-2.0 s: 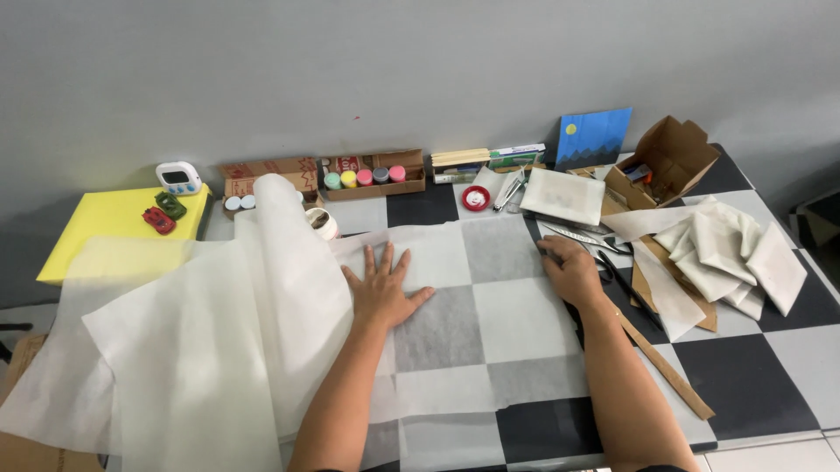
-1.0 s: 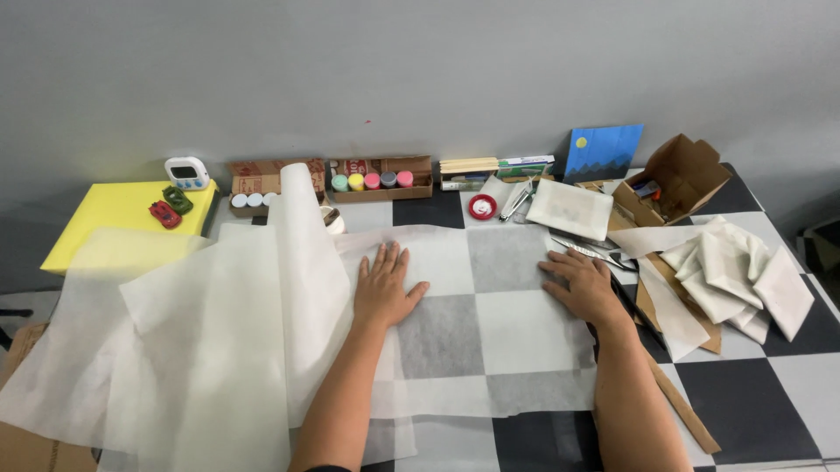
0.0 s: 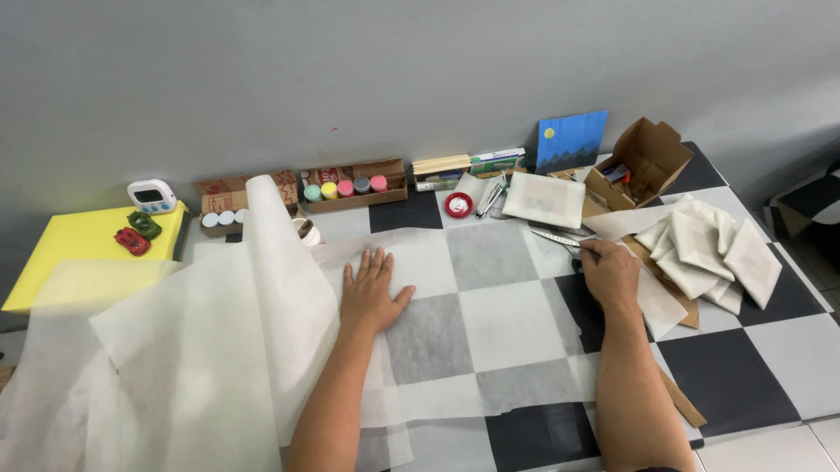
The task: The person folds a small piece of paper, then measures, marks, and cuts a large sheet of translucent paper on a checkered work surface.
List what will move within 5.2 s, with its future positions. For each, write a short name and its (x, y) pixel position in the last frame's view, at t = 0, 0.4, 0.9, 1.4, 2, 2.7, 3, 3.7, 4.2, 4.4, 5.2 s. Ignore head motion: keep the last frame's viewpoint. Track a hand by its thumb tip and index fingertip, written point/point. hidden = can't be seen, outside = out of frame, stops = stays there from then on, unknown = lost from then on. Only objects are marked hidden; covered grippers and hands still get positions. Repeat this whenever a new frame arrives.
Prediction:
clear plastic ruler: hidden hidden hidden hidden hidden hidden (558, 191) (469, 291) (458, 292) (454, 283) (450, 285)
left hand: (412, 286)/(390, 258) (413, 285)/(390, 256) (411, 285)/(388, 256) (411, 290)/(389, 260) (416, 302)/(393, 271) (416, 287)/(393, 258) (415, 287)/(392, 258) (433, 288)/(407, 259) (472, 312)/(455, 266) (467, 303)/(449, 256) (460, 311)/(448, 257)
right hand: (584, 252)/(579, 243) (595, 263)/(594, 247) (612, 261)/(608, 249) (604, 293)/(612, 284) (507, 226)/(502, 217) (517, 206)/(508, 203) (581, 152)/(585, 132) (484, 275)/(486, 250) (482, 274)/(487, 245) stops

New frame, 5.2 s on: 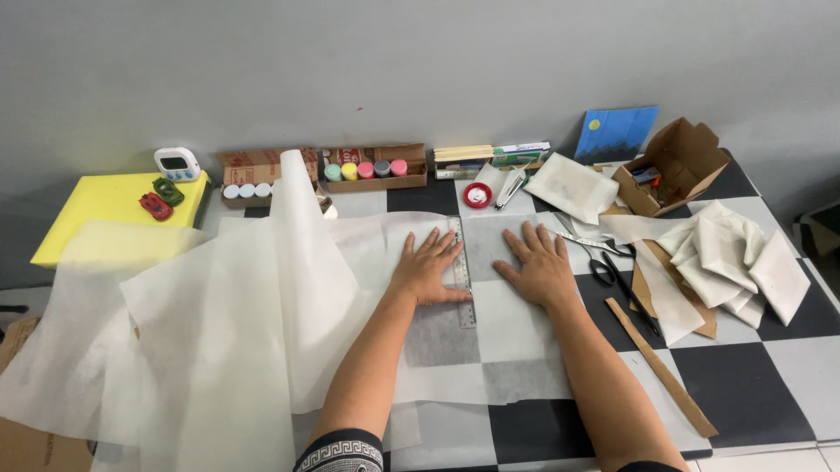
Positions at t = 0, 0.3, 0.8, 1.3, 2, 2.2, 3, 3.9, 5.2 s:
black pen: (638, 308) (638, 308) (638, 308) (638, 308) (627, 285) (633, 277) (506, 223) (496, 242) (494, 253)
right hand: (494, 261)/(506, 233) (495, 261)/(506, 233) (495, 261)/(507, 232) (543, 257)/(540, 241) (616, 294)/(616, 272) (633, 275)/(623, 276) (482, 220)/(485, 214) (481, 238)/(477, 235) (482, 247)/(477, 242)

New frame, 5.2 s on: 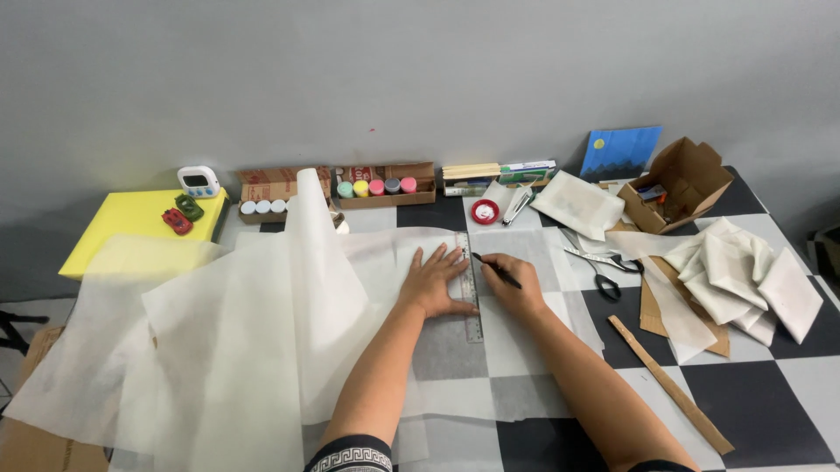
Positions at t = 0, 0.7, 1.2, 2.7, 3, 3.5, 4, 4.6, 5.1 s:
large translucent paper sheet: (455, 321) (455, 321) (455, 321) (455, 324) (453, 310) (450, 296) stops
clear plastic ruler: (469, 286) (470, 286) (470, 288) (464, 299) (458, 295) (455, 280) (461, 293) (462, 293) (468, 318)
black pen: (497, 270) (521, 325) (529, 322) (492, 293) (485, 276) (504, 277) (513, 281) stops
left hand: (481, 312)/(468, 261) (481, 314)/(469, 261) (483, 315)/(469, 263) (473, 326)/(464, 273) (471, 319)/(452, 270) (466, 302)/(450, 257) (474, 319)/(461, 268) (471, 318)/(462, 267) (478, 350)/(473, 290)
right hand: (486, 264)/(481, 259) (502, 317)/(495, 313) (510, 324)/(504, 325) (486, 297)/(476, 279) (482, 278)/(471, 264) (492, 287)/(489, 261) (497, 292)/(496, 266) stops

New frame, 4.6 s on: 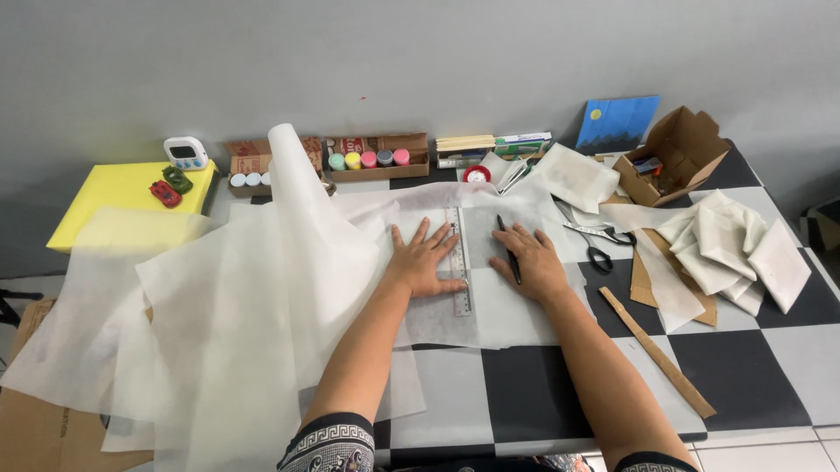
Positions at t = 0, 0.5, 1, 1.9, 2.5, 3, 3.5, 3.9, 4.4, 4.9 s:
clear plastic ruler: (458, 262) (464, 286) (461, 288) (464, 295) stops
black pen: (509, 250) (507, 249) (507, 249) (507, 249) (508, 249) (514, 270) (516, 270) (515, 270) (514, 280) (505, 298)
left hand: (467, 285)/(458, 237) (473, 316)/(469, 259) (470, 321)/(463, 263) (468, 329)/(468, 268) stops
right hand: (492, 260)/(493, 234) (491, 259)/(492, 234) (491, 259)/(491, 233) (491, 259)/(492, 232) (492, 257)/(494, 231) (500, 270)/(488, 265) (501, 269)/(489, 263) (499, 270)/(489, 265) (497, 281)/(488, 280) (493, 312)/(487, 322)

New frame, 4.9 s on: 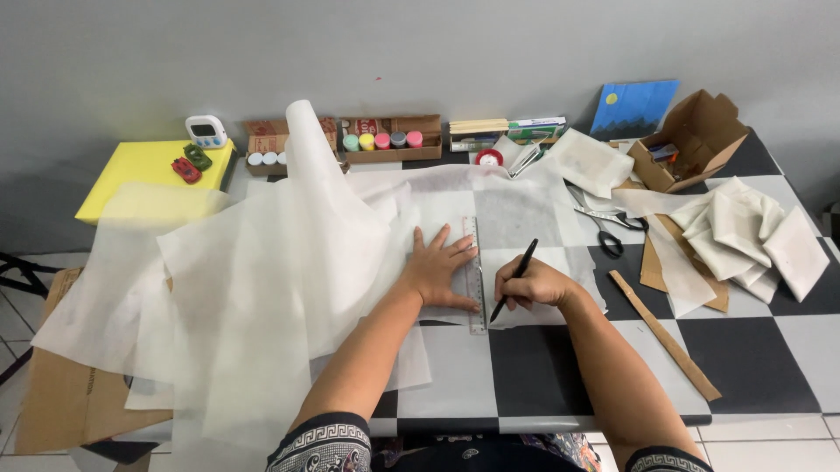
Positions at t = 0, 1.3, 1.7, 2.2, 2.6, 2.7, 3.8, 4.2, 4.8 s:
large translucent paper sheet: (454, 246) (454, 246) (454, 246) (454, 246) (454, 246) (454, 246) (448, 241) (435, 234) (435, 233)
clear plastic ruler: (474, 275) (477, 273) (475, 270) (473, 270) (474, 269) (475, 268) (426, 196) (416, 201) (482, 219)
black pen: (514, 279) (515, 271) (507, 302) (509, 263) (501, 307) (499, 315) (620, 207) (569, 161) (569, 161)
left hand: (481, 310)/(477, 252) (480, 311)/(477, 251) (481, 310)/(476, 249) (481, 307)/(478, 248) (481, 308)/(477, 250) (479, 305)/(476, 249) (444, 251)/(422, 225) (416, 237)/(407, 217) (472, 229)/(472, 234)
right hand: (502, 292)/(496, 302) (498, 266)/(493, 265) (494, 313)/(489, 317) (496, 260)/(490, 256) (492, 311)/(491, 315) (490, 320)/(489, 326) (596, 232)/(592, 222) (603, 237)/(602, 226) (604, 248)/(608, 224)

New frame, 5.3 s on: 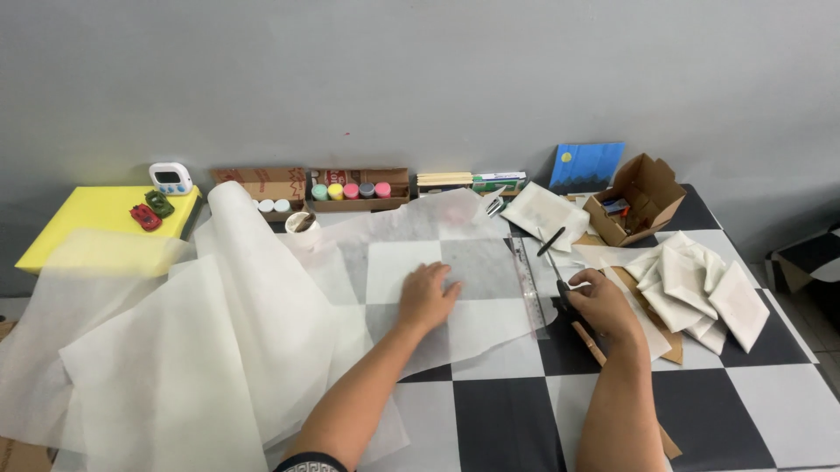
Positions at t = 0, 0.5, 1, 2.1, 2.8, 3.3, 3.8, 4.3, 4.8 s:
large translucent paper sheet: (407, 288) (399, 282) (398, 278) (393, 262) (388, 248) (396, 251) stops
black-handled scissors: (564, 285) (538, 305) (484, 346) (491, 345) (470, 315) (504, 318) (491, 313) (484, 302) (482, 300)
left hand: (458, 285)/(448, 268) (408, 285)/(382, 268) (385, 269)/(385, 275) (340, 252)/(342, 254) (357, 249)/(350, 248) (424, 288)/(392, 262) (426, 291)/(396, 268) (439, 305)/(394, 266) (440, 306)/(393, 266)
right hand: (572, 302)/(570, 286) (548, 319)/(541, 311) (501, 356)/(499, 357) (513, 358)/(503, 350) (474, 325)/(472, 314) (527, 324)/(515, 316) (507, 323)/(503, 324) (502, 308)/(503, 316) (501, 311)/(502, 318)

